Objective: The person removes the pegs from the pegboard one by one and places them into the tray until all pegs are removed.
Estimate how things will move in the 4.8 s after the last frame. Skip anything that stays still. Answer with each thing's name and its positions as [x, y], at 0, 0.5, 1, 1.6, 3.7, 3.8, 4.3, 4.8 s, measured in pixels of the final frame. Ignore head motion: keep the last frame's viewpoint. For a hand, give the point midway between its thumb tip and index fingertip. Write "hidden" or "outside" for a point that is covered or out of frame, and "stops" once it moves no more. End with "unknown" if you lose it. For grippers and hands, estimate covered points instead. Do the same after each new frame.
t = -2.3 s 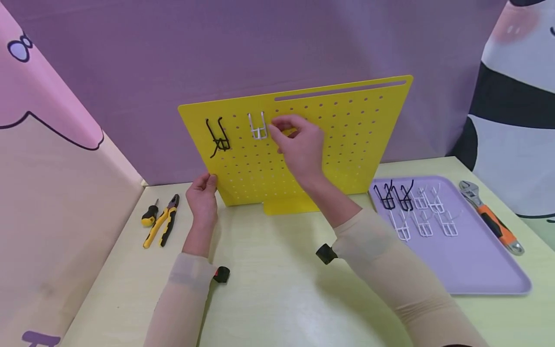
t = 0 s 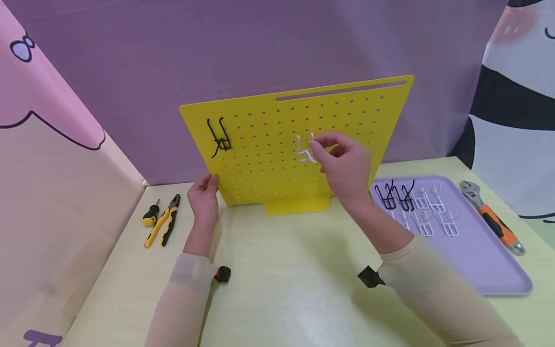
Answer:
white wire peg hook: [306, 150] [354, 167] [402, 194] [442, 217] [459, 251] stops
right hand: [321, 143] [368, 160] [412, 184] [442, 207] [480, 199] [476, 195] [419, 175] [359, 168]

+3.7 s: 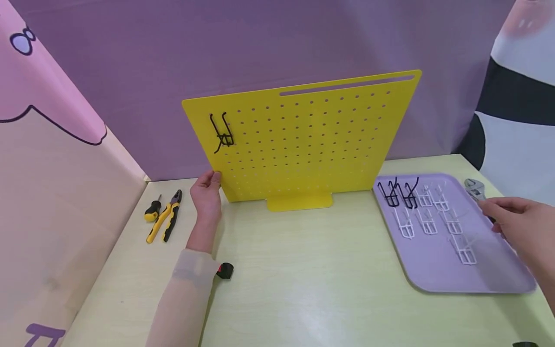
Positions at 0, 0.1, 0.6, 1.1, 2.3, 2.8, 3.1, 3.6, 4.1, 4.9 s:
black wire peg hook: [223, 134] [223, 134] [223, 134] [223, 134] [223, 134] [223, 134] [223, 134] [222, 134] [221, 133] [244, 162]
right hand: [486, 198] [481, 193] [424, 173] [363, 165] [264, 143] [245, 134] [240, 133] [238, 124] [237, 125] [259, 152]

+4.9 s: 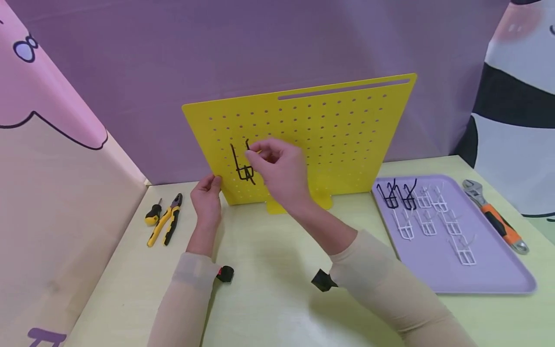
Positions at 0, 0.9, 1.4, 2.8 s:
black wire peg hook: [244, 165] [344, 204] [398, 225] hidden
right hand: [259, 155] [356, 193] [407, 211] unknown

